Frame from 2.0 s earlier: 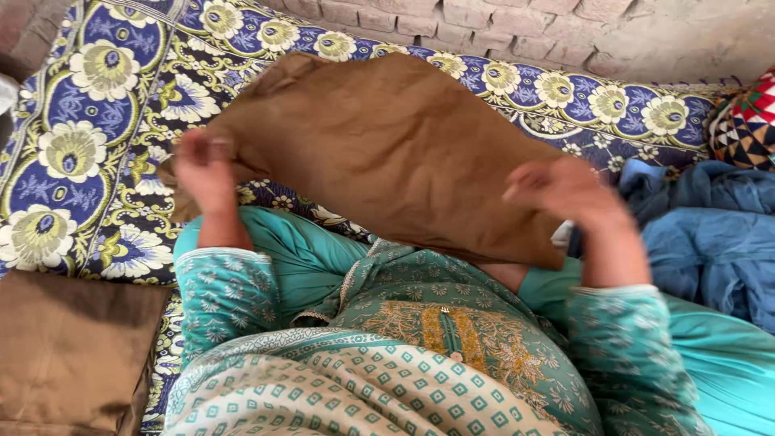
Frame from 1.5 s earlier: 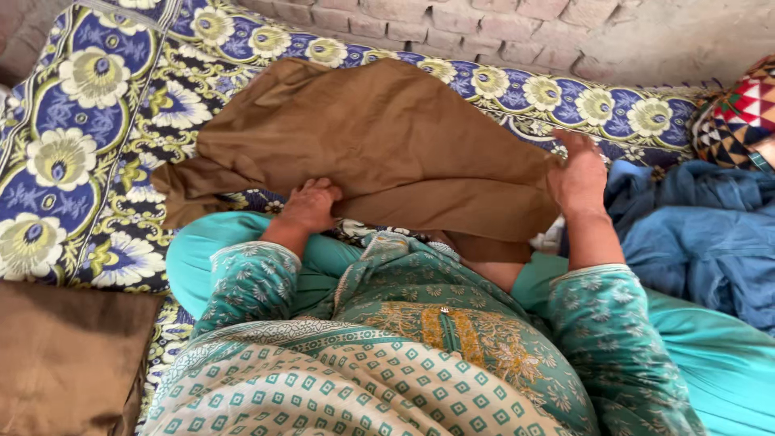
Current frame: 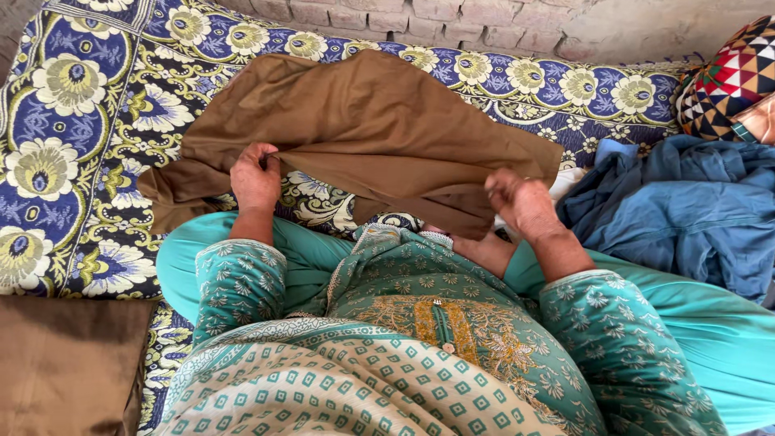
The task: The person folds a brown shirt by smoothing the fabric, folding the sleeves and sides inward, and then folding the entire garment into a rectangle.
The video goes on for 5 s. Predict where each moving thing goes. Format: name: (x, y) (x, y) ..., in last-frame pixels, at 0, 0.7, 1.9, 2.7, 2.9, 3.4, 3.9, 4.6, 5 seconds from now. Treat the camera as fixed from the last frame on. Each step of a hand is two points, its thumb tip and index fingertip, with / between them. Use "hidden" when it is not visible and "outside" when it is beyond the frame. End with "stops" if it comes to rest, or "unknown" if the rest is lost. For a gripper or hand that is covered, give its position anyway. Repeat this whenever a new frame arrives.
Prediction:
brown long-sleeved shirt: (363, 136) (363, 135) (435, 87) (355, 19) outside (382, 137) (379, 153) (355, 127) (364, 133)
left hand: (273, 155)/(272, 151) (269, 154)/(268, 150) (47, 27)/outside outside outside (190, 242)/(200, 216) (148, 277)/(149, 249) (163, 124)/(152, 121) (197, 201)/(193, 210)
right hand: (493, 199)/(489, 187) (455, 246)/(468, 227) (642, 179)/(639, 177) (655, 160)/(651, 159) (663, 166)/(659, 163) (625, 199)/(622, 189) (587, 214)/(586, 214) (541, 134)/(550, 132) (518, 173)/(529, 177)

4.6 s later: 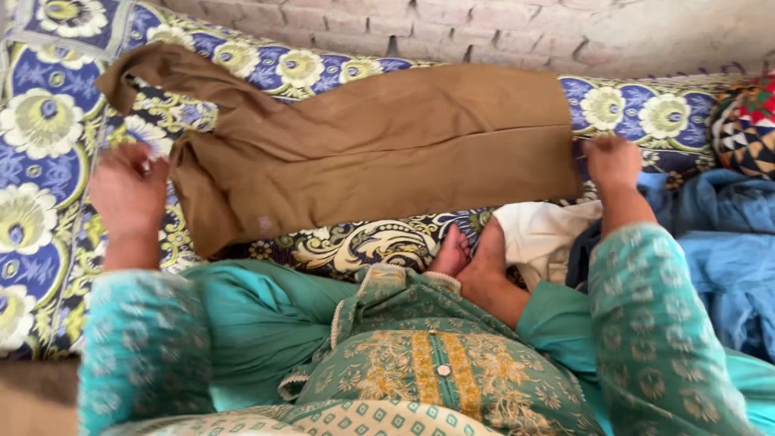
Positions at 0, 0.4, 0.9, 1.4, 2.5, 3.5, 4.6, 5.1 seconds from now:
brown long-sleeved shirt: (375, 151) (384, 153) (379, 154) (389, 158) (389, 158) (387, 162) (390, 166) (391, 168)
left hand: (162, 164)/(150, 161) (206, 237)/(203, 243) (184, 197)/(187, 197) (205, 212)/(197, 210) (222, 245)/(198, 225) (180, 222)/(186, 224) (178, 241)/(183, 231) (196, 226)/(193, 230)
right hand: (586, 146)/(596, 143) (557, 190)/(570, 196) (569, 182)/(583, 172) (569, 186)/(576, 176) (575, 172)/(584, 164) (570, 187)/(577, 175) (568, 195)/(574, 188) (573, 203)/(581, 202)

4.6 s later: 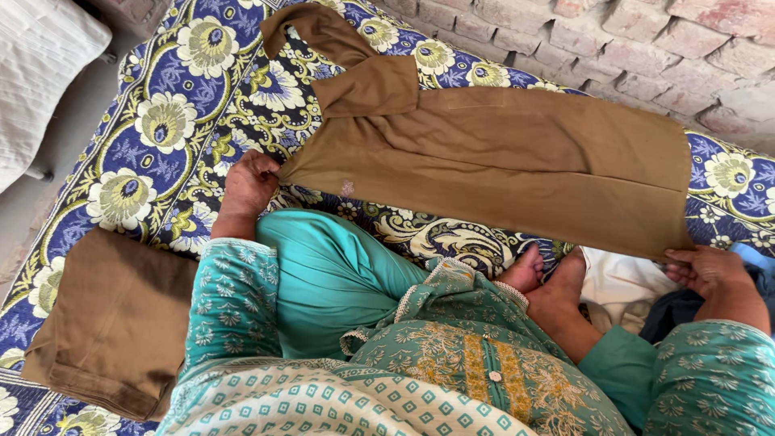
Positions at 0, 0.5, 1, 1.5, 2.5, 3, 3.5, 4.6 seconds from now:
brown long-sleeved shirt: (487, 163) (487, 165) (489, 167) (482, 166) (475, 163) (478, 167) (475, 169) (467, 165)
left hand: (269, 177)/(276, 169) (290, 167)/(284, 170) (386, 194)/(378, 152) (453, 219)/(445, 169) (447, 216)/(431, 163) (448, 219)/(429, 167) (339, 196)/(320, 190) (285, 175)/(281, 172)
right hand: (661, 244)/(669, 240) (662, 254)/(671, 256) (611, 222)/(655, 204) (522, 235)/(539, 195) (680, 144)/(697, 142) (578, 212)/(610, 177) (479, 137)/(489, 107) (476, 18)/(474, 15)

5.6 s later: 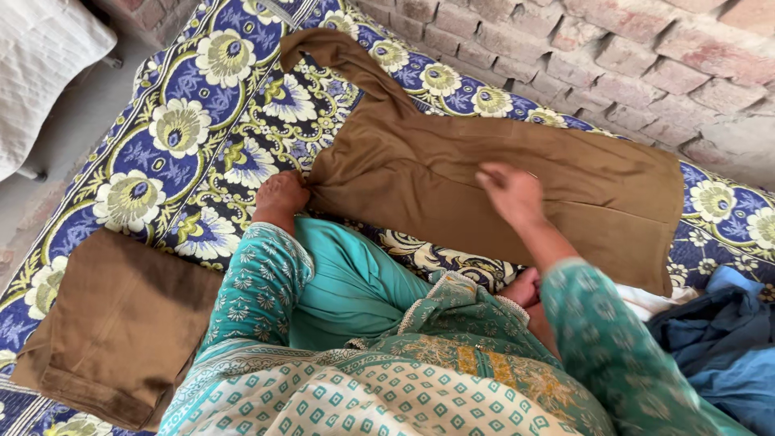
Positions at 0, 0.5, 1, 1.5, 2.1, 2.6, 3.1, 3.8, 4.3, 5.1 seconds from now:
brown long-sleeved shirt: (484, 184) (484, 173) (478, 184) (477, 198) (490, 196) (495, 188) (500, 189) (495, 181) (477, 176) (482, 164)
left hand: (305, 190)/(301, 183) (306, 187)/(306, 177) (324, 158)/(313, 154) (365, 201)/(353, 199) (384, 236)/(378, 218) (388, 223)/(393, 220) (431, 225)/(441, 194) (406, 190)/(376, 151) (404, 138)/(392, 104) (410, 74)/(408, 65)
right hand: (483, 180)/(486, 168) (402, 151)/(405, 146) (423, 215)/(436, 187) (535, 237)/(557, 227) (548, 239)/(565, 233) (533, 249)/(544, 243) (471, 250)/(502, 219) (509, 241)/(558, 205) (655, 179)/(682, 173) (683, 147)/(686, 129)

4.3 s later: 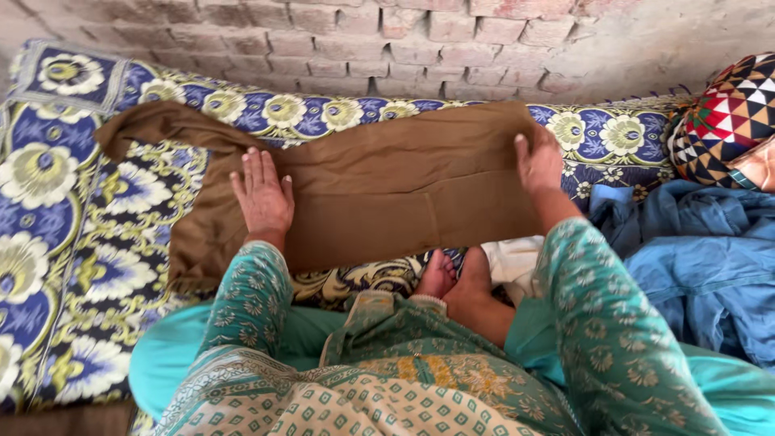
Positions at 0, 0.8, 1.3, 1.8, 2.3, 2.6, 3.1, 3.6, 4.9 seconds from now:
brown long-sleeved shirt: (369, 188) (370, 175) (366, 174) (366, 194) (376, 195) (371, 197) (366, 207) (376, 205) (354, 200)
left hand: (287, 177)/(263, 151) (271, 118)/(266, 110) (263, 117)/(263, 110) (254, 169)/(259, 161) (277, 213)/(283, 209) (274, 208)/(283, 206) (275, 214)/(276, 212) (205, 174)/(192, 169) (156, 169)/(142, 169)
right hand: (518, 138)/(538, 125) (527, 104)/(525, 88) (529, 97)/(531, 82) (563, 154)/(559, 144) (570, 190)/(560, 179) (548, 164)/(551, 161) (536, 156)/(551, 158) (547, 154)/(557, 156) (559, 150)/(558, 157)

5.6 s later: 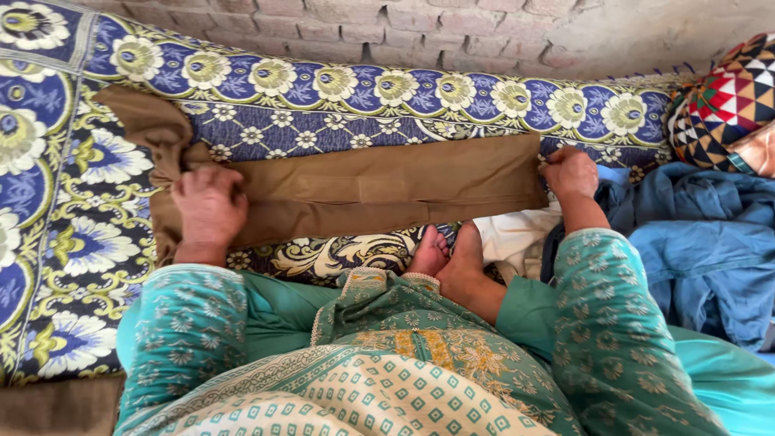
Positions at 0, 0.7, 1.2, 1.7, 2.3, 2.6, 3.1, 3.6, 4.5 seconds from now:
brown long-sleeved shirt: (351, 191) (358, 198) (356, 195) (362, 187) (352, 178) (349, 161) (309, 177) (315, 186) (329, 193)
left hand: (240, 195)/(235, 178) (240, 191)/(236, 184) (234, 189)/(232, 185) (242, 191)/(239, 188) (127, 182)/(125, 180) (169, 187)/(160, 186) (161, 192)/(156, 180) (162, 170)/(164, 169) (177, 174)/(163, 177)
right hand: (539, 168)/(548, 160) (528, 160)/(527, 155) (533, 190)/(523, 184) (546, 184)/(547, 199) (344, 115)/(348, 96) (163, 146)/(155, 103) (182, 25)/(185, 17) (159, 287)/(150, 261) (198, 337)/(179, 307)

